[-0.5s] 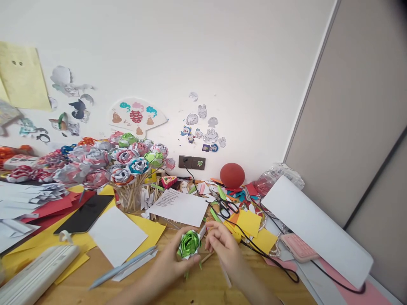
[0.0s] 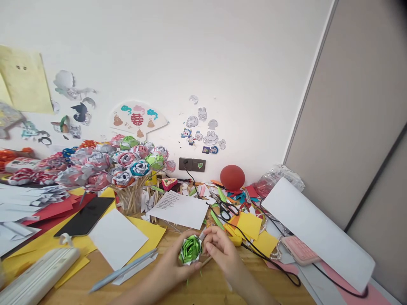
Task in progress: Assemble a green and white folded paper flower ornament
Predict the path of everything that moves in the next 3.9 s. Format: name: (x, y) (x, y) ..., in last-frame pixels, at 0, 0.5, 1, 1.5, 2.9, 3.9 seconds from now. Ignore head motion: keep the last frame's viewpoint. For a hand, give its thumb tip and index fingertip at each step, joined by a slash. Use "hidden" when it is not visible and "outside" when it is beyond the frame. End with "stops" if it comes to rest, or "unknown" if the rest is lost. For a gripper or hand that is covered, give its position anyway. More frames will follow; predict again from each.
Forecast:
green and white paper flower: (191, 250) (189, 243) (195, 243) (196, 253) (200, 284) (203, 246)
left hand: (200, 263)/(200, 237) (197, 254)/(194, 232) (195, 250)/(194, 229) (201, 253)/(204, 247) (201, 262)/(192, 266) (201, 272)/(201, 233)
right hand: (207, 242)/(204, 236) (205, 245)/(203, 235) (208, 237)/(209, 237) (209, 245)/(204, 245) (201, 264)/(199, 258) (209, 235)/(213, 237)

